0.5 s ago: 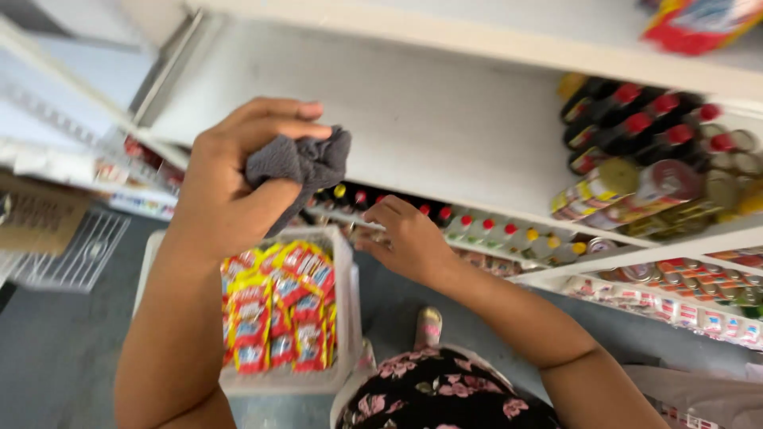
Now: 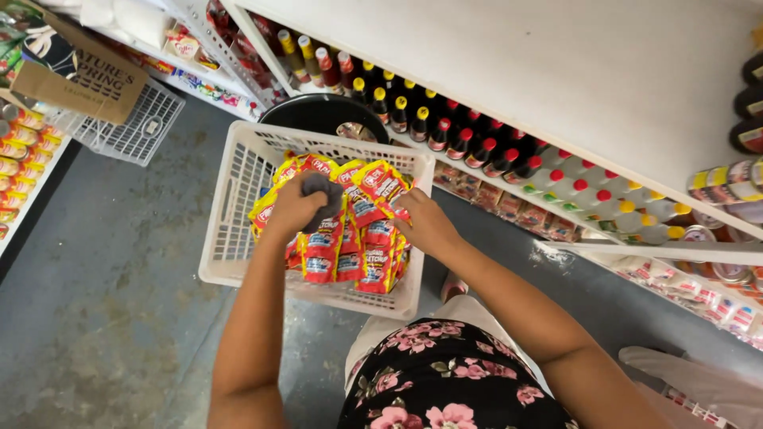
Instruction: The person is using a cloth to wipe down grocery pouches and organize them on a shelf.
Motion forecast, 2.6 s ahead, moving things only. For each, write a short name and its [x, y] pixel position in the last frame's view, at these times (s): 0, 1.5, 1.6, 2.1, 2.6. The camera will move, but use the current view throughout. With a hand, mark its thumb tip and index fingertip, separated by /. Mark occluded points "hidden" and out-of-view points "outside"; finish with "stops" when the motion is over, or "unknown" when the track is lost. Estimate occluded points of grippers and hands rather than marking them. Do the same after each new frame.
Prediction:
dark gray cloth: [320, 197] [432, 160] [443, 162] [428, 189] [646, 224]
red and yellow ketchup pouch: [384, 191] hidden [468, 174] [562, 191] outside
left hand: [322, 198]/[323, 182] [432, 187]/[430, 127] [454, 198]/[452, 137] [436, 203]/[444, 166] [615, 259]/[686, 222]
right hand: [392, 224]/[397, 207] [456, 151]/[430, 161] [470, 145]/[433, 131] [593, 115]/[545, 97] [690, 93]/[638, 148]

